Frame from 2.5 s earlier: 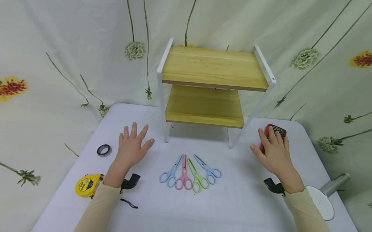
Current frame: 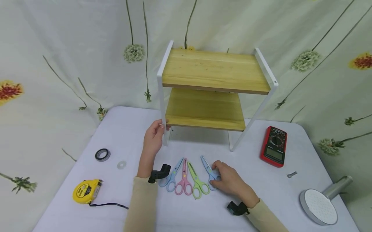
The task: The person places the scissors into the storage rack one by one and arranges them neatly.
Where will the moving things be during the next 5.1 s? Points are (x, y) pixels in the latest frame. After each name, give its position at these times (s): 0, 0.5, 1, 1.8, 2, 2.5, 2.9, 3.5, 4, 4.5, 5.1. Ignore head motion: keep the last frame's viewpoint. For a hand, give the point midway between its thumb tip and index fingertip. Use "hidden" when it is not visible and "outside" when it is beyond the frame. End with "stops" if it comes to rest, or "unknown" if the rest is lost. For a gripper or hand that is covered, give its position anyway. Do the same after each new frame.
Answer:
light blue scissors: (210, 172) (214, 172) (213, 172) (211, 168) (212, 164) (215, 137) (210, 100) (183, 65) (178, 65) stops
right hand: (204, 176) (206, 179) (204, 180) (204, 175) (205, 171) (210, 149) (203, 112) (171, 71) (165, 67) (165, 70) (166, 70)

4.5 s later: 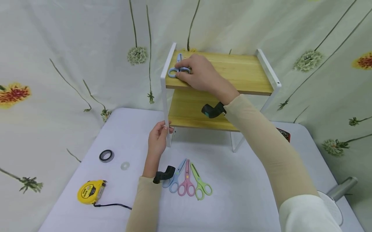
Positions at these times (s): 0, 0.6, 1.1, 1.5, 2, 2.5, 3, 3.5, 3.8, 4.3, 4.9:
right hand: (168, 72) (169, 72) (170, 71) (170, 71) (171, 96) (178, 143) (183, 172) (186, 185) (189, 183) (194, 184) (195, 183)

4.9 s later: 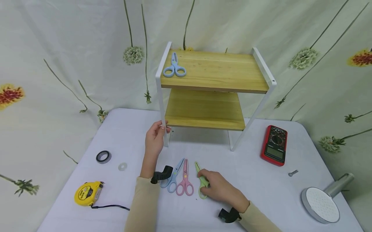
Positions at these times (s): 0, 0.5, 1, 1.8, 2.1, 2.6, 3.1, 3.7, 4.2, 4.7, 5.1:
green scissors: (202, 179) (203, 179) (202, 180) (201, 179) (206, 174) (216, 151) (220, 104) (199, 60) (197, 64) (195, 66) (194, 67)
right hand: (192, 182) (194, 186) (194, 187) (193, 185) (197, 181) (209, 163) (206, 120) (185, 69) (183, 71) (181, 73) (181, 74)

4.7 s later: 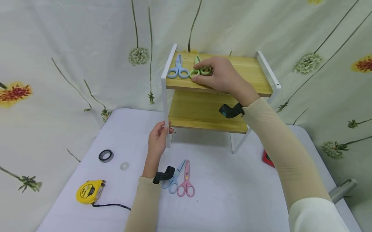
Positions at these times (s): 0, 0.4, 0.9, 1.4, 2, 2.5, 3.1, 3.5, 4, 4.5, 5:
right hand: (186, 75) (185, 76) (188, 73) (191, 87) (183, 172) (186, 191) (187, 191) (184, 188) (183, 190) (182, 189) (185, 186)

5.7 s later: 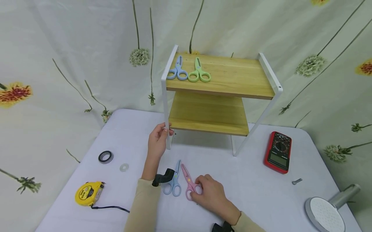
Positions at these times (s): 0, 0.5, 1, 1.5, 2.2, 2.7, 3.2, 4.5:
pink scissors: (190, 182) (194, 182) (199, 182) (199, 182) stops
right hand: (187, 189) (191, 189) (197, 185) (195, 185) (195, 191) stops

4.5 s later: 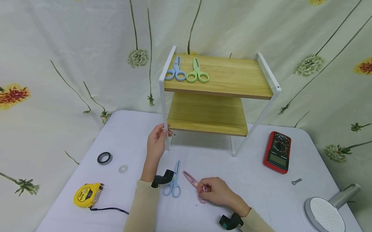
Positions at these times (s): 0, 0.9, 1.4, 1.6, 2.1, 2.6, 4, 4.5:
pink scissors: (196, 185) (197, 185) (197, 184) (197, 184) (197, 184) (197, 184) (210, 154) (228, 69)
right hand: (193, 193) (192, 192) (192, 193) (192, 193) (192, 192) (192, 192) (204, 165) (214, 84)

